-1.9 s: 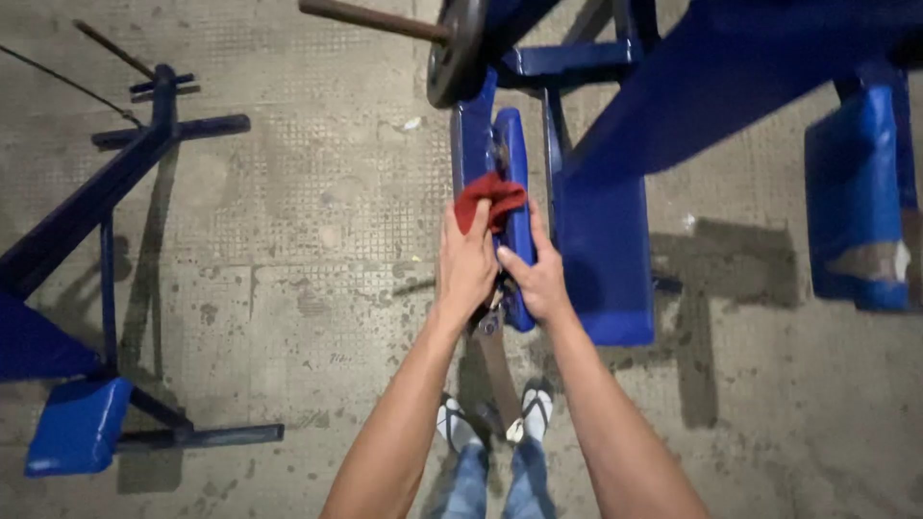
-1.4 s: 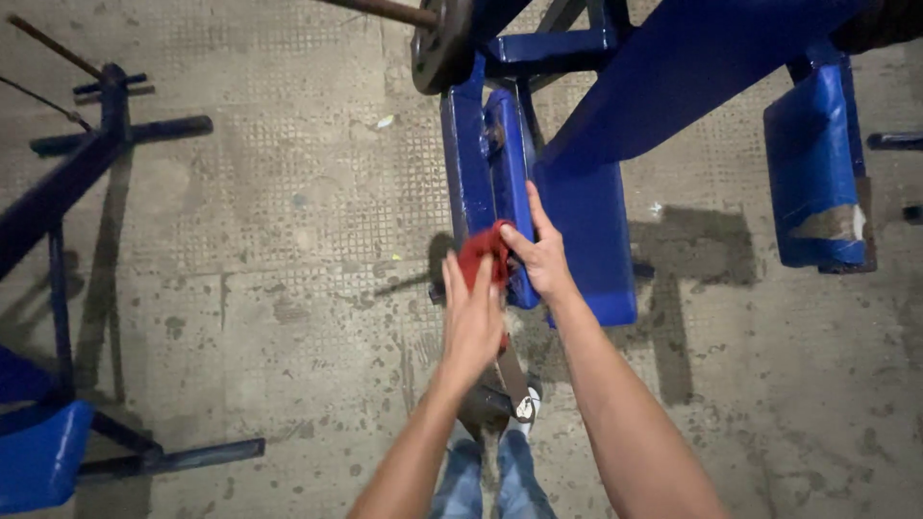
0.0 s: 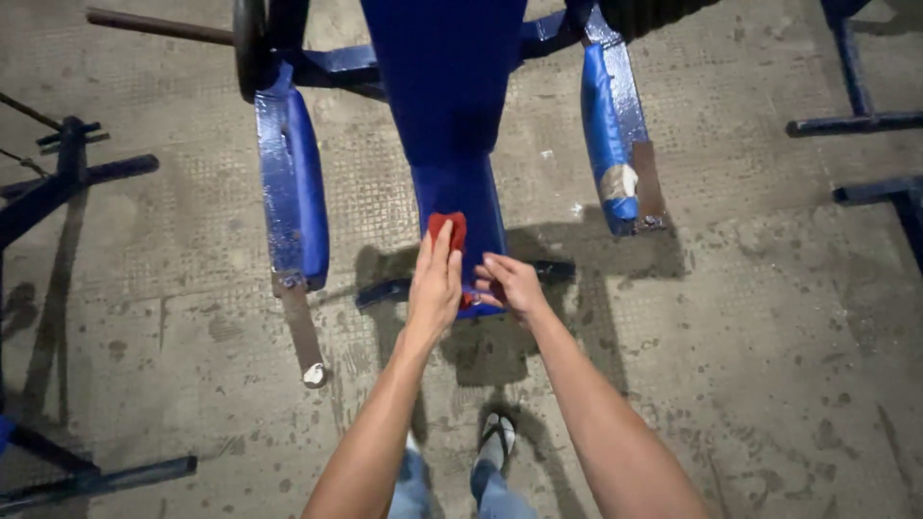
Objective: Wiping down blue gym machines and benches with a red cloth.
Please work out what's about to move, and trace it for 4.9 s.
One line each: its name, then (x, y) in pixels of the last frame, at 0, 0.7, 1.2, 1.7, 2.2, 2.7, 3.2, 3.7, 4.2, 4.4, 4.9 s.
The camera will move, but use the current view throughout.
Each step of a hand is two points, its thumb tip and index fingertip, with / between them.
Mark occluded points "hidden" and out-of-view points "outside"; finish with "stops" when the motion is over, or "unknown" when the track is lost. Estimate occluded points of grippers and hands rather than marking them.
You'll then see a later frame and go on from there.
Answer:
red cloth: (448, 238) (455, 239) (455, 250) (452, 252) (451, 231) (441, 193) (454, 252) (452, 190) (461, 202) (464, 243) (453, 237)
left hand: (454, 253)/(445, 220) (468, 287)/(454, 239) (454, 288)/(436, 252) (449, 277)/(435, 254) (458, 253)/(440, 223) (451, 214)/(436, 185) (466, 274)/(454, 244) (462, 219)/(458, 184) (472, 222)/(465, 195) (479, 279)/(468, 247) (472, 269)/(464, 239)
right hand: (489, 260)/(484, 254) (504, 278)/(507, 275) (496, 277)/(496, 270) (482, 278)/(502, 251) (459, 258)/(470, 231) (451, 214)/(460, 190) (469, 288)/(477, 250) (465, 224)/(473, 193) (470, 228)/(480, 193) (480, 281)/(488, 236) (465, 280)/(475, 240)

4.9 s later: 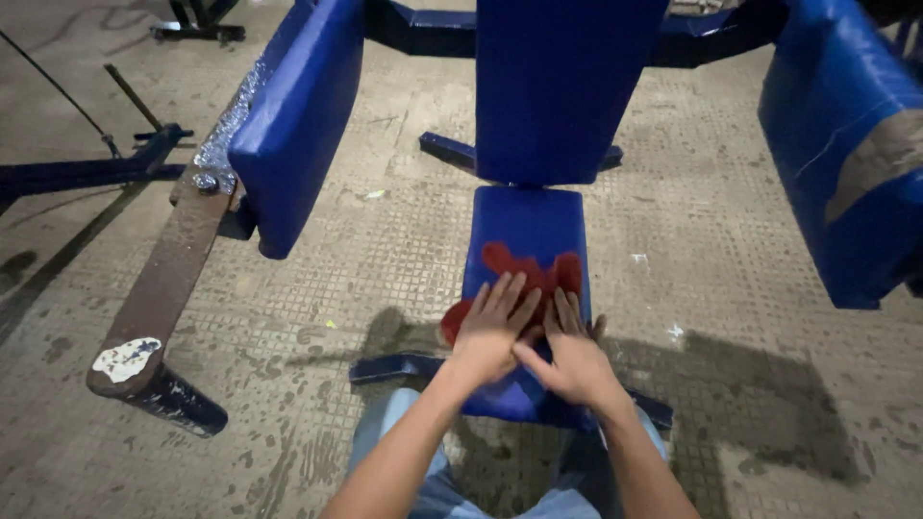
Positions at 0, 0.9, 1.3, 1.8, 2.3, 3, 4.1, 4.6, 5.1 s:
red cloth: (519, 285) (510, 310) (513, 289) (514, 250) (512, 187) (514, 186) (507, 298) (530, 266) (545, 276)
left hand: (535, 339)/(535, 292) (530, 368)/(520, 317) (523, 344)/(516, 294) (523, 304)/(521, 251) (527, 204)/(521, 164) (525, 201)/(511, 168) (532, 352)/(521, 296) (553, 330)/(550, 268) (569, 336)/(568, 278)
right hand: (519, 353)/(548, 302) (505, 403)/(539, 323) (499, 373)/(542, 298) (503, 320)/(538, 265) (508, 211)/(538, 176) (506, 224)/(539, 183) (500, 375)/(543, 308) (523, 338)/(558, 276) (550, 342)/(579, 282)

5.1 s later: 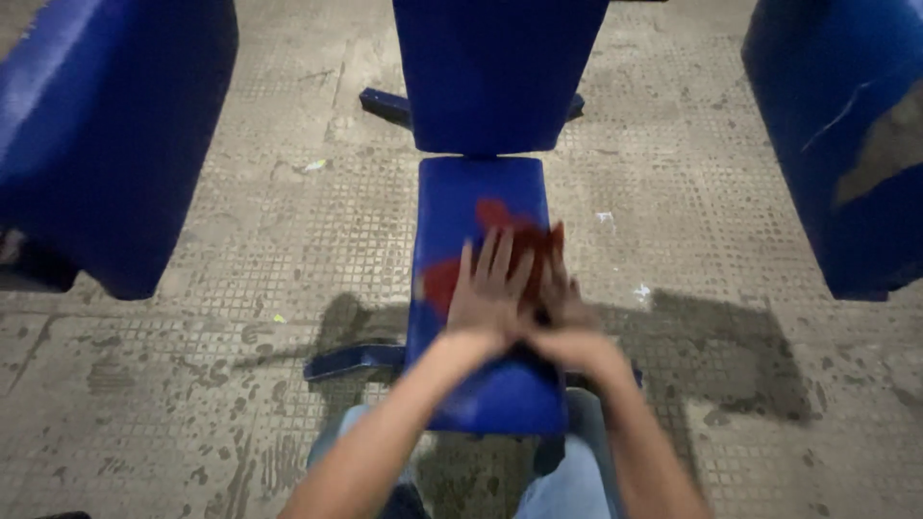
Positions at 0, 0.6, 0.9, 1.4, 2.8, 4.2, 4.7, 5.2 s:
red cloth: (503, 252) (507, 344) (504, 200) (490, 295) (479, 303) (503, 196) (521, 253) (521, 299)
left hand: (533, 312)/(527, 252) (540, 415)/(523, 351) (532, 250)/(525, 194) (512, 356)/(508, 309) (514, 363)/(484, 309) (513, 246)/(511, 189) (537, 317)/(529, 254) (547, 358)/(535, 297)
right hand: (516, 319)/(538, 255) (503, 451)/(554, 348) (507, 249)/(539, 194) (494, 401)/(525, 309) (489, 407)/(514, 320) (497, 269)/(534, 205) (515, 350)/(556, 266) (519, 411)/(564, 312)

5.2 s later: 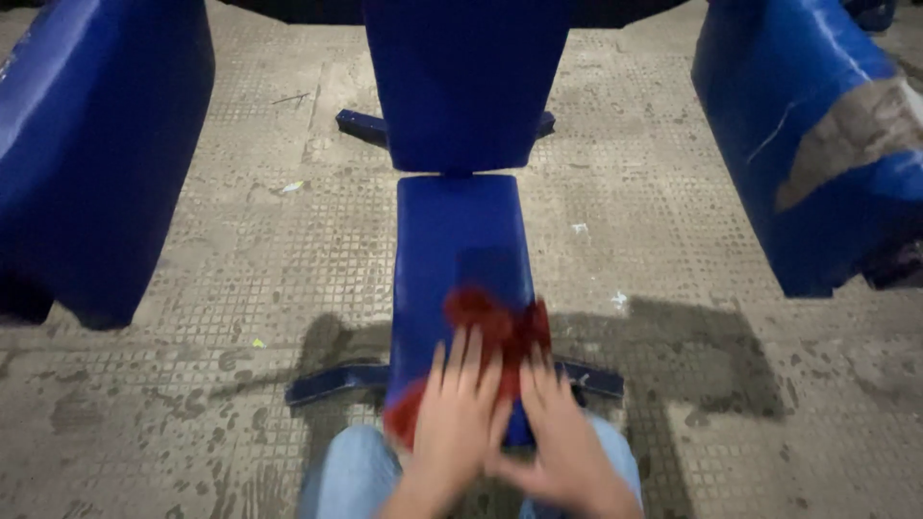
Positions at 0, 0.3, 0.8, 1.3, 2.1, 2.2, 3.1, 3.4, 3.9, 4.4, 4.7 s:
red cloth: (483, 347) (483, 284) (480, 368) (480, 214) (433, 301) (431, 257) (448, 328) (467, 250) (516, 228) (666, 137) (802, 6)
left hand: (511, 404)/(496, 344) (505, 342)/(493, 286) (509, 438)/(491, 377) (492, 254)/(494, 203) (457, 352)/(438, 307) (459, 326)/(436, 259) (494, 390)/(460, 327) (494, 310)/(481, 252) (533, 257)/(519, 218) (675, 168)/(648, 110) (825, 37)/outside
right hand: (485, 461)/(524, 358) (486, 369)/(517, 299) (510, 460)/(528, 388) (485, 266)/(492, 213) (446, 398)/(468, 321) (436, 346)/(461, 272) (465, 439)/(486, 345) (473, 341)/(507, 267) (519, 307)/(546, 241) (676, 230)/(657, 170) (804, 167)/(800, 107)

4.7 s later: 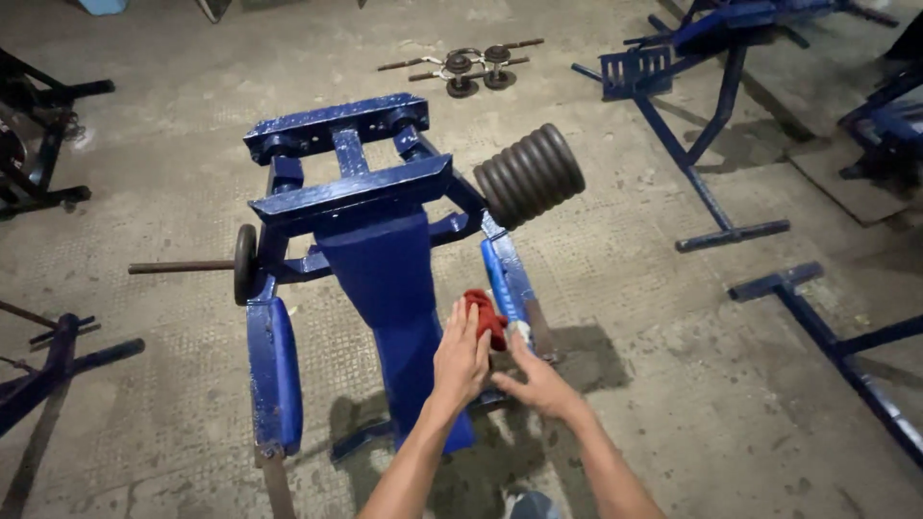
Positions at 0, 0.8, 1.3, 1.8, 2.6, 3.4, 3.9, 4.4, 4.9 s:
red cloth: (480, 320) (514, 290) (507, 291) (508, 272) (525, 294) (528, 290) (530, 302) (518, 314) (533, 324)
left hand: (488, 336)/(471, 306) (534, 304)/(503, 281) (520, 299)/(494, 281) (521, 274)/(506, 253) (550, 293)/(527, 280) (553, 294)/(530, 284) (554, 309)/(527, 302) (524, 318)/(515, 322) (566, 334)/(544, 325)
right hand: (495, 383)/(510, 334) (539, 321)/(540, 333) (535, 296)/(535, 308) (527, 287)/(528, 296) (514, 254)/(520, 273) (518, 264)/(525, 289) (519, 259)/(529, 282) (518, 255)/(529, 288) (517, 269)/(532, 303)

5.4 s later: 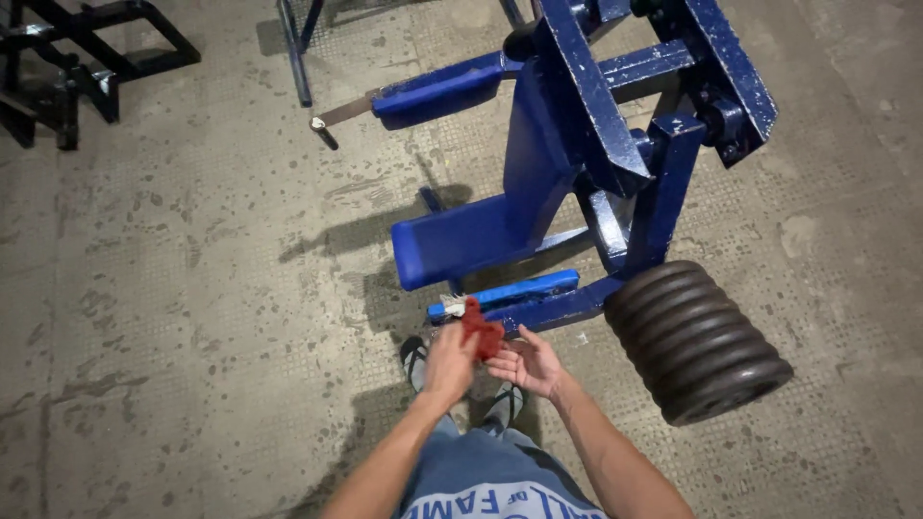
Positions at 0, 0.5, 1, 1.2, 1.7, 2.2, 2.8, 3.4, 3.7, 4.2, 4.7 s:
red cloth: (480, 332) (492, 318) (526, 318) (505, 313) (512, 317) (517, 300) (530, 290) (527, 297) stops
left hand: (476, 353)/(483, 331) (484, 337)/(484, 330) (466, 315)/(464, 293) (456, 309)/(458, 296) (466, 311)/(468, 308) (467, 302)/(467, 292) (482, 295)/(477, 281) (468, 302)/(458, 269) (470, 295)/(469, 284) (471, 306)/(473, 300) (471, 291)/(470, 280)
right hand: (523, 324)/(491, 344) (512, 327)/(492, 325) (559, 327)/(546, 322) (520, 315)/(507, 312) (522, 315)/(515, 307) (534, 292)/(520, 287) (550, 272)/(530, 274) (550, 277)/(527, 280) (556, 276)/(529, 279) stops

